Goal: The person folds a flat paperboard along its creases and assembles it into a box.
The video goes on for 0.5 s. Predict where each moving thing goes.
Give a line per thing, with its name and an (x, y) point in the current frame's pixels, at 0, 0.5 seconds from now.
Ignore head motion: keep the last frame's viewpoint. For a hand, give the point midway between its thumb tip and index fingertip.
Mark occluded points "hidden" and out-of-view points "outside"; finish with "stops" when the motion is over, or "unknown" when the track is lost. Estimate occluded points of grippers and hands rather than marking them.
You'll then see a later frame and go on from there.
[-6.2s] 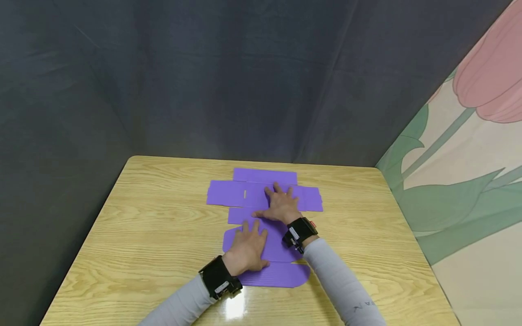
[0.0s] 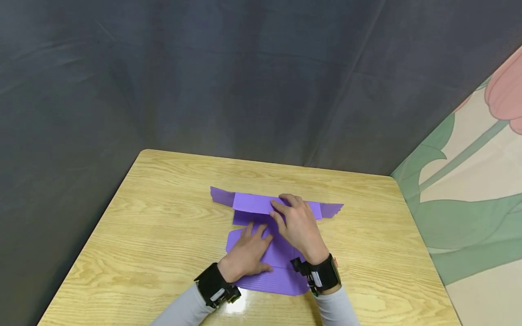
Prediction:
left hand: (278, 254) (262, 212)

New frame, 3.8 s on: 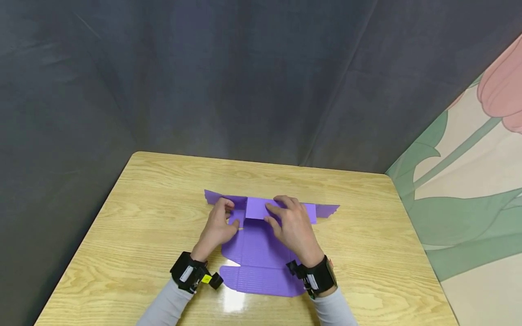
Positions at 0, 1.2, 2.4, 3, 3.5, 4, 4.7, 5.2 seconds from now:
left hand: (242, 215) (247, 216) (252, 216) (254, 216) (253, 215) (252, 217) (233, 198) (228, 199)

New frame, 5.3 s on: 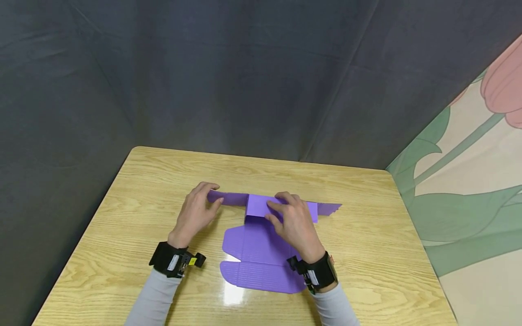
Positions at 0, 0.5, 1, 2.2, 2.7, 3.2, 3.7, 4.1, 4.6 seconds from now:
left hand: (227, 194) (227, 202) (231, 211) (236, 223) (238, 224) (244, 226) (247, 227) (248, 227) (255, 216)

